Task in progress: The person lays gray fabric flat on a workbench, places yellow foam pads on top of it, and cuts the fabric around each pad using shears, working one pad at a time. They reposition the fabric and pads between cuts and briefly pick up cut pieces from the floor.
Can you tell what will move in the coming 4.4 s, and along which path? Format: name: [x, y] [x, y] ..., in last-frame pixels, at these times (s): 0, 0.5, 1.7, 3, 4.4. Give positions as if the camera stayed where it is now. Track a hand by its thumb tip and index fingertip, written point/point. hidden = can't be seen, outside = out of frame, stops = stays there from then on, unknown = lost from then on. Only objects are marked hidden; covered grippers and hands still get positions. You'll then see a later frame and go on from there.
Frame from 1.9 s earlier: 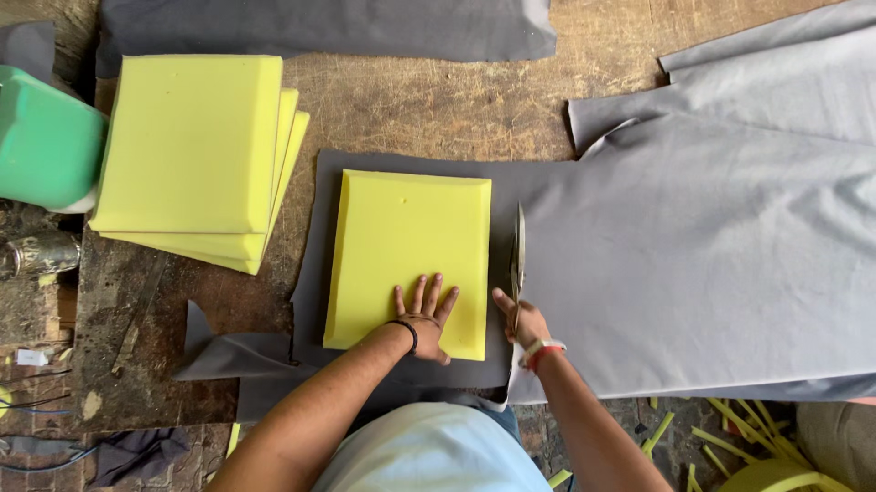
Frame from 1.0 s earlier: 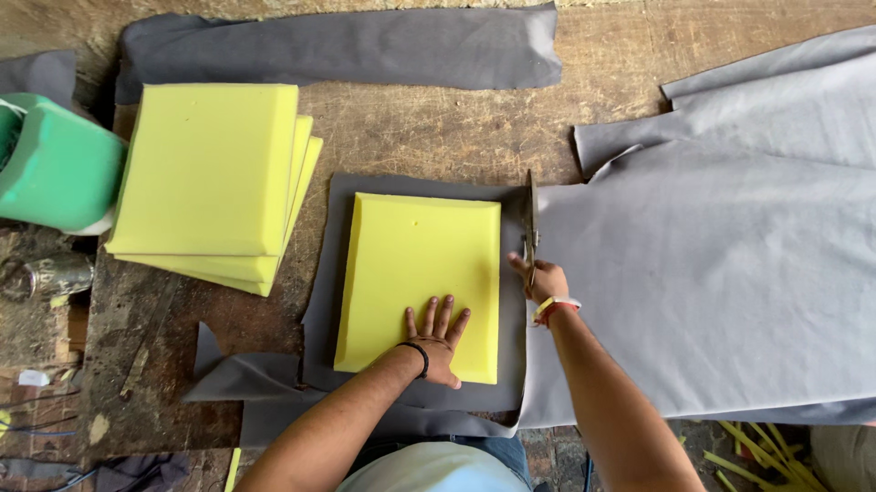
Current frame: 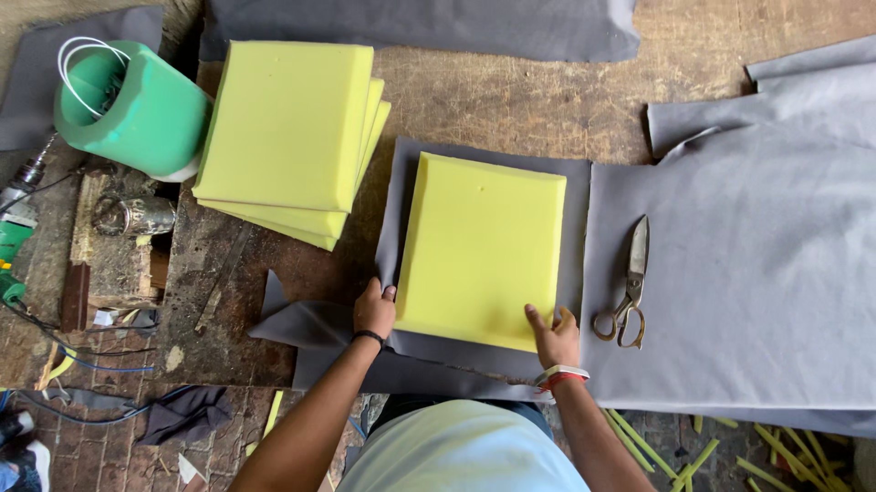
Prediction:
large metal shears: [632, 284] [632, 284] [632, 284] [632, 284] [613, 313]
yellow square foam pad: [482, 251] [527, 274] [472, 241] hidden hidden
yellow square foam pad: [286, 126] [286, 126] [286, 126] [286, 126] [241, 152]
square gray fabric piece: [486, 156] [368, 264] [507, 98] [470, 215] [292, 79]
left hand: [394, 283]/[385, 286] [331, 144]/[333, 134] [381, 56]/[388, 49] [428, 242]/[425, 241] [261, 168]/[263, 171]
right hand: [528, 310]/[557, 312] [573, 298]/[580, 310] [660, 129]/[659, 123] [550, 248]/[564, 254] [588, 321]/[619, 311]

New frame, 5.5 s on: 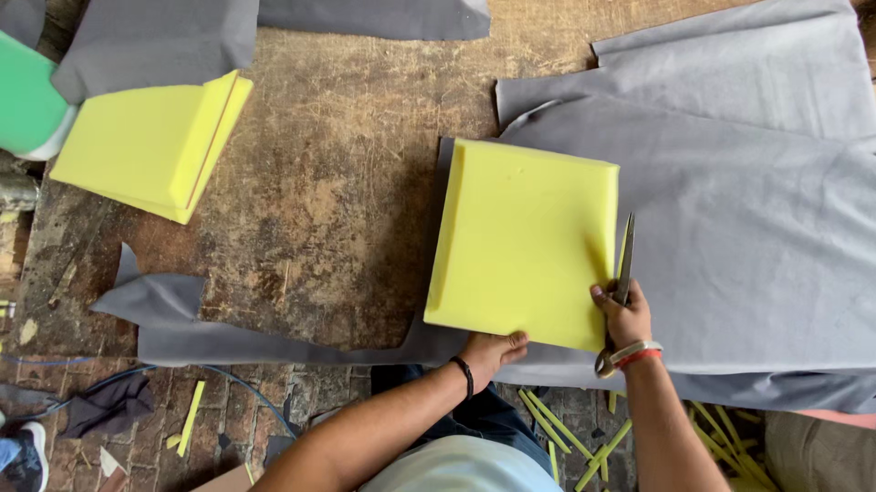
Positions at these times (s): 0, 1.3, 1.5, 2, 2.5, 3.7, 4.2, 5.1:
large metal shears: [620, 287] [599, 270] [568, 273] [545, 281] [370, 380] [378, 389] [437, 405] [553, 411]
large gray fabric sheet: [698, 219] [698, 219] [684, 208] [661, 234] [664, 340] [654, 316] [668, 289] [697, 283]
narrow gray fabric offcut: [192, 328] [192, 328] [192, 328] [188, 327] [161, 325] [266, 380] [334, 379] [336, 361]
left hand: [524, 337]/[524, 330] [457, 308]/[445, 269] [437, 304]/[430, 275] [393, 352]/[387, 347] [330, 391]/[334, 380] [322, 390]/[320, 383] [319, 394]/[315, 382] [312, 375]/[312, 361]
right hand: [593, 287]/[603, 289] [585, 278]/[603, 273] [552, 281]/[574, 270] [545, 326]/[568, 316] [372, 372]/[352, 387] [385, 345]/[366, 353] [438, 355]/[417, 365] [535, 359]/[512, 367]

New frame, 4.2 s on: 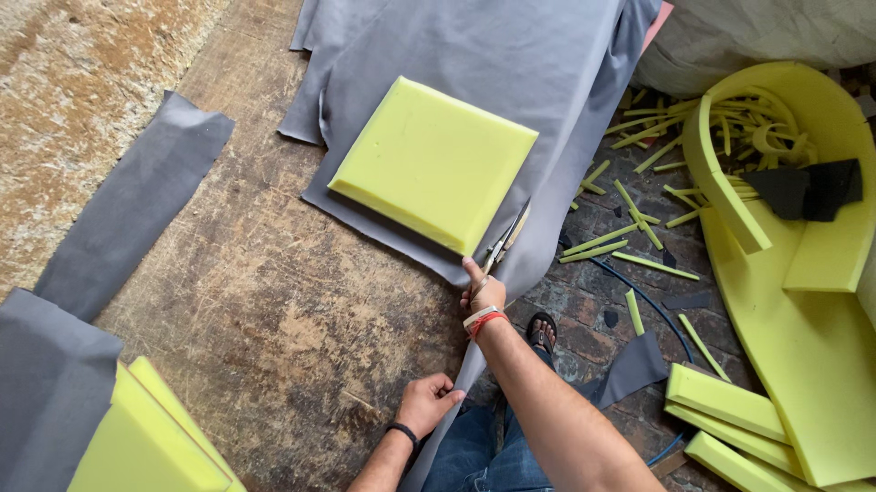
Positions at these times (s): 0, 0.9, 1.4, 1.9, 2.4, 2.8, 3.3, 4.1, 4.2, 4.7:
large metal shears: [498, 250] [532, 169] [566, 137] [548, 119] [501, 92] [460, 78] [414, 62] [382, 44] [383, 45] [356, 52]
large gray fabric sheet: [493, 75] [514, 30] [403, 14] stops
narrow gray fabric offcut: [458, 390] [437, 394] [502, 440] stops
left hand: [461, 393]/[448, 394] [440, 393]/[427, 390] [421, 295]/[414, 294] [458, 149]/[388, 125] [446, 149]/[375, 129] [441, 145]/[370, 127] [437, 145]/[365, 128] [434, 146]/[364, 134] stops
right hand: [465, 255]/[468, 281] [500, 178]/[501, 201] [549, 171]/[563, 187] [569, 158]/[581, 161] [516, 129]/[528, 136] [477, 115]/[492, 124] [427, 98]/[447, 107] [417, 61]/[418, 58] [418, 53]/[424, 35] [387, 55]/[389, 42]

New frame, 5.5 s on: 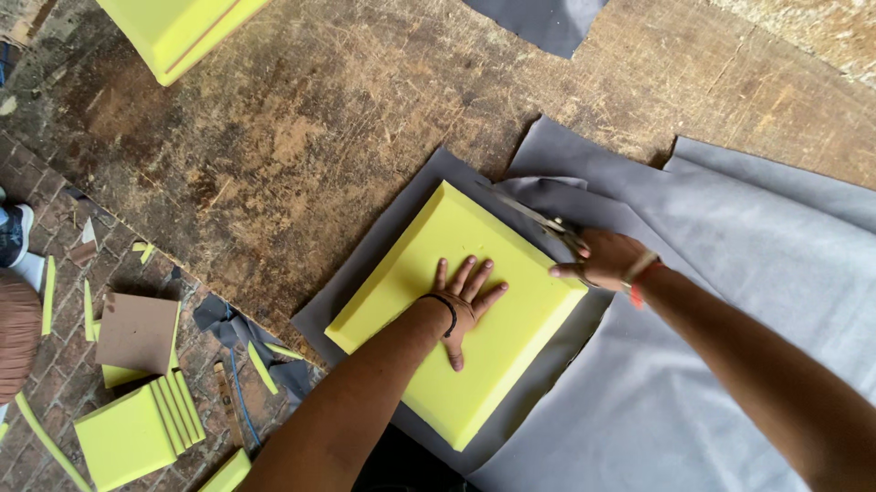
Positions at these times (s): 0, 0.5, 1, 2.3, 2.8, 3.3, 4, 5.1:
large metal shears: [554, 228] [618, 334] [627, 418] stops
square gray fabric piece: [374, 249] [374, 249] [395, 237] [235, 79] [348, 49] [391, 187] [392, 256] [377, 84]
left hand: [453, 373]/[502, 284] [457, 375]/[505, 286] [344, 298]/[336, 285] outside outside [161, 164]/[180, 163] [220, 276]/[223, 267] [161, 72]/[200, 81]
right hand: [551, 273]/[583, 257] [580, 367]/[598, 387] [476, 424]/[505, 401] [339, 222]/[295, 227] [426, 70]/[418, 51] [447, 305]/[471, 294] [419, 374]/[432, 369] [308, 112]/[352, 126]

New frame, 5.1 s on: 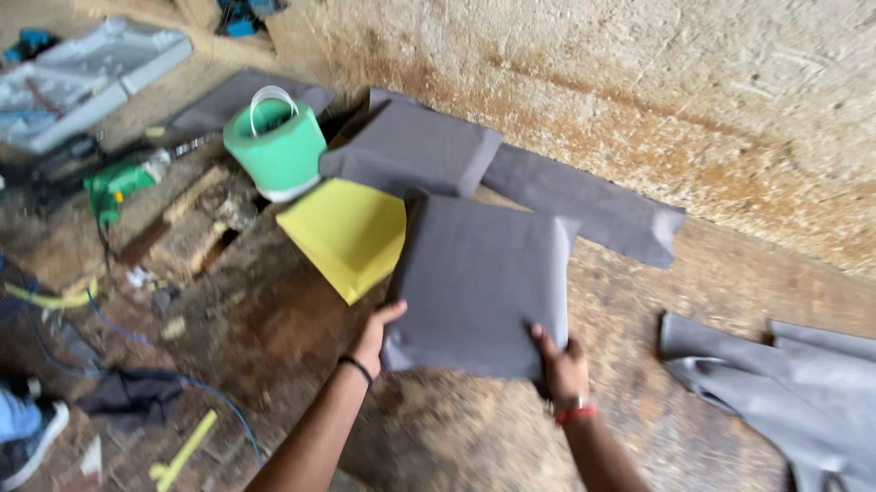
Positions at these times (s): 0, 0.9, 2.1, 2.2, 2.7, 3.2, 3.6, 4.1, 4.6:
large metal shears: [835, 484] [835, 484] outside outside outside outside outside outside outside
large gray fabric sheet: [794, 403] [794, 403] outside outside outside outside outside outside outside
square gray fabric piece: [482, 287] [437, 177] stops
left hand: [403, 303]/[407, 304] [532, 386]/[533, 371] [627, 320]/[620, 312] [598, 318]/[593, 309] [589, 424]/[565, 401] [518, 427]/[509, 419] [457, 436]/[453, 428] [619, 366]/[613, 340] [656, 420]/[652, 422]
right hand: [537, 327]/[542, 330] outside outside outside outside outside outside outside [678, 400]/[669, 402]

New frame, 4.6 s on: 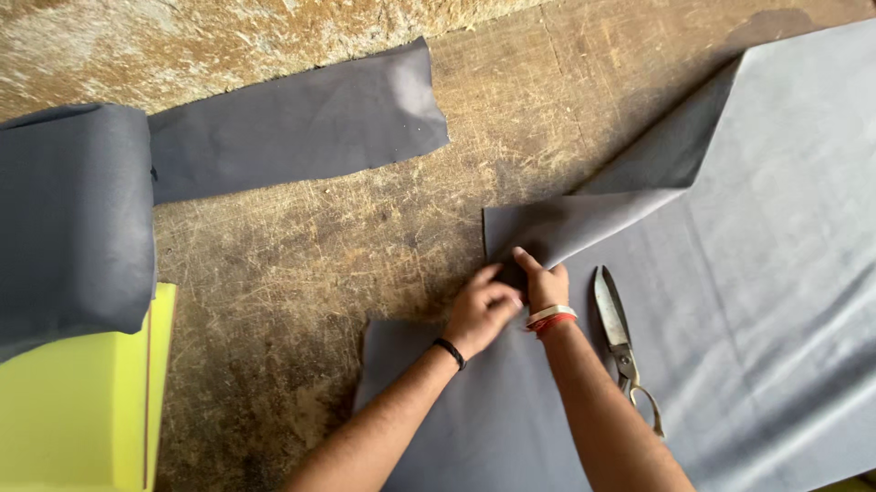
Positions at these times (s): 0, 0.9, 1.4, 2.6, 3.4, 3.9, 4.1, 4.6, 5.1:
yellow square foam pad: [75, 410] [75, 410] [75, 410] outside [465, 363] [448, 370] stops
large gray fabric sheet: [698, 301] [610, 280] [605, 293] [657, 302] stops
left hand: [512, 294]/[512, 295] [392, 254]/[391, 221] [298, 306]/[292, 288] outside [411, 419]/[401, 397] [403, 428]/[375, 404] [403, 430]/[373, 405] [404, 427]/[371, 405] [477, 420]/[462, 372]
right hand: [522, 251]/[521, 250] [472, 297]/[459, 257] [450, 422]/[437, 373] outside/[195, 462] [539, 377]/[538, 354] [518, 379]/[519, 350] [519, 383]/[519, 349] [522, 377]/[525, 335] [602, 394]/[628, 366]

